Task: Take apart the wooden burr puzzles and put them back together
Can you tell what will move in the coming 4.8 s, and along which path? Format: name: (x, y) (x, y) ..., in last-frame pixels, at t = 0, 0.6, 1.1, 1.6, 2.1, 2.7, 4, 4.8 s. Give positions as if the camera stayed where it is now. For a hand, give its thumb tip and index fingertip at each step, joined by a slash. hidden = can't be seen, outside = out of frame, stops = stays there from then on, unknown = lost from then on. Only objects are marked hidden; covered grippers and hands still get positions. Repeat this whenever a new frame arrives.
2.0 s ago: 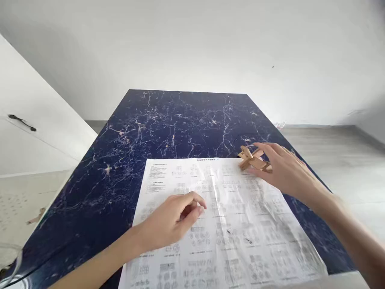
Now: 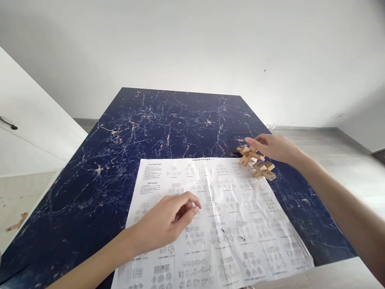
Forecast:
pale square-bar wooden burr puzzle: (263, 170) (263, 170) (263, 170) (263, 170) (263, 170) (267, 166) (264, 165) (277, 169)
left hand: (198, 209)/(200, 215) (198, 209)/(199, 215) (179, 176)/(179, 185) (175, 173)/(174, 182) (179, 174)/(177, 184) (180, 175)/(177, 185) (181, 175)/(177, 183) (181, 178)/(180, 187)

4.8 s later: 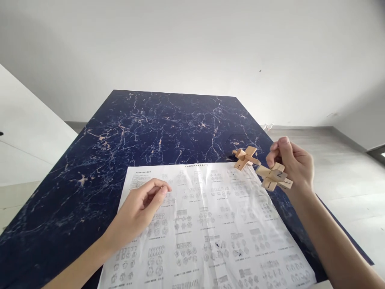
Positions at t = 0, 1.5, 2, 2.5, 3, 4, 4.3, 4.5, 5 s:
pale square-bar wooden burr puzzle: (274, 177) (173, 192) (172, 194) (171, 197) (172, 202) (172, 206) (171, 209) stops
left hand: (170, 191)/(170, 199) (173, 200)/(171, 180) (179, 205)/(177, 188) (178, 209)/(177, 197) (179, 214)/(178, 206) (168, 196)/(175, 223) (170, 197)/(177, 225) (168, 196)/(182, 219) (164, 196)/(183, 212)
right hand: (276, 137)/(269, 152) (181, 197)/(188, 201) (182, 200)/(188, 205) (182, 203)/(187, 207) (183, 206)/(181, 203) (185, 204)/(182, 202) (183, 205)/(181, 204) (182, 204)/(180, 201) (175, 218)/(176, 207)

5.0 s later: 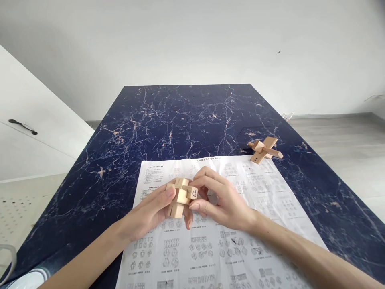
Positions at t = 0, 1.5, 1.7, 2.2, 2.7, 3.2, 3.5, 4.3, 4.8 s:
pale square-bar wooden burr puzzle: (181, 197) (178, 175) (180, 174) (188, 177) hidden hidden hidden (190, 192) (192, 196)
pale notched wooden bar: hidden hidden hidden hidden (197, 206) (190, 197) (188, 194) hidden hidden
pale notched wooden bar: hidden hidden hidden hidden (190, 176) (199, 160) (198, 166) hidden hidden
left hand: (176, 186)/(196, 203) (167, 169)/(172, 189) (172, 172)/(177, 185) (180, 182)/(181, 207) (183, 202)/(175, 240) (192, 201)/(174, 220) (189, 199)/(172, 214) (189, 204)/(190, 182) (195, 206)/(198, 201)
right hand: (188, 208)/(189, 197) (199, 178)/(204, 178) (201, 177)/(203, 175) (196, 191)/(198, 197) (199, 187)/(201, 192) (207, 166)/(206, 170) (206, 169)/(205, 170) (203, 185)/(190, 182) (204, 176)/(197, 176)

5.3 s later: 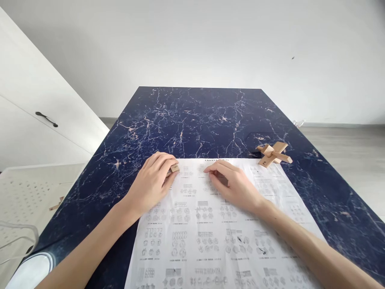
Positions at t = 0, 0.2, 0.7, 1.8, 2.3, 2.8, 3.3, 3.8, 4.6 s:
pale square-bar wooden burr puzzle: (171, 168) (171, 169) (166, 169) (156, 163) stops
flat-slat wooden burr puzzle: (274, 154) (274, 154) (274, 154) (274, 154) (271, 154) (270, 155) (200, 182) (199, 183) (195, 186)
left hand: (177, 172)/(179, 168) (179, 172)/(178, 172) (174, 170)/(176, 160) (187, 187)/(193, 190) (183, 185)/(186, 186) (177, 182)/(179, 185) (202, 209)/(192, 164) (207, 222)/(202, 165) (200, 214)/(198, 167)
right hand: (213, 175)/(206, 176) (214, 175)/(205, 175) (214, 175)/(205, 176) (263, 168)/(253, 160) (281, 158)/(282, 157) (285, 158)/(283, 158) (218, 178)/(210, 179) (213, 187)/(209, 186) (211, 190)/(206, 191)

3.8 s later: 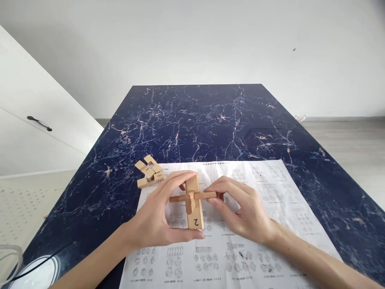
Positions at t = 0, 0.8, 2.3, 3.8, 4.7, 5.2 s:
flat-slat wooden burr puzzle: (192, 200) (188, 204) (197, 207) (188, 213) (195, 212) (195, 209)
left hand: (204, 240)/(197, 175) (197, 230)/(193, 177) (202, 238)/(199, 179) (203, 243)/(196, 182) (198, 273)/(200, 186) (196, 272)/(197, 176)
right hand: (211, 199)/(206, 198) (209, 202)/(204, 203) (206, 207)/(210, 227) (205, 209)/(216, 229) (213, 209)/(233, 227) (212, 202)/(231, 217)

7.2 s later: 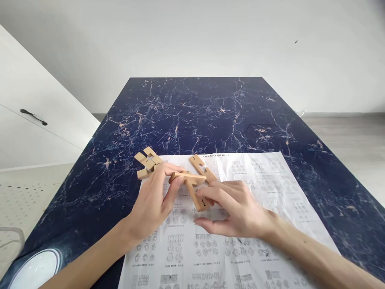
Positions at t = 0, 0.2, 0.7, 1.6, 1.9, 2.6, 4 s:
flat-slat wooden burr puzzle: (191, 181) (195, 184) (195, 183) (191, 180) (192, 180) (191, 179) (184, 180)
left hand: (182, 179)/(184, 177) (185, 181)/(187, 182) (188, 182)/(185, 181) (186, 176)/(177, 186) (185, 175)/(177, 184) (183, 177)/(177, 183) (182, 175)/(177, 170)
right hand: (199, 217)/(200, 200) (200, 204)/(198, 198) (209, 195)/(201, 201) (210, 196)/(201, 198) (210, 195)/(201, 199) (211, 197)/(202, 200) (236, 160)/(234, 168)

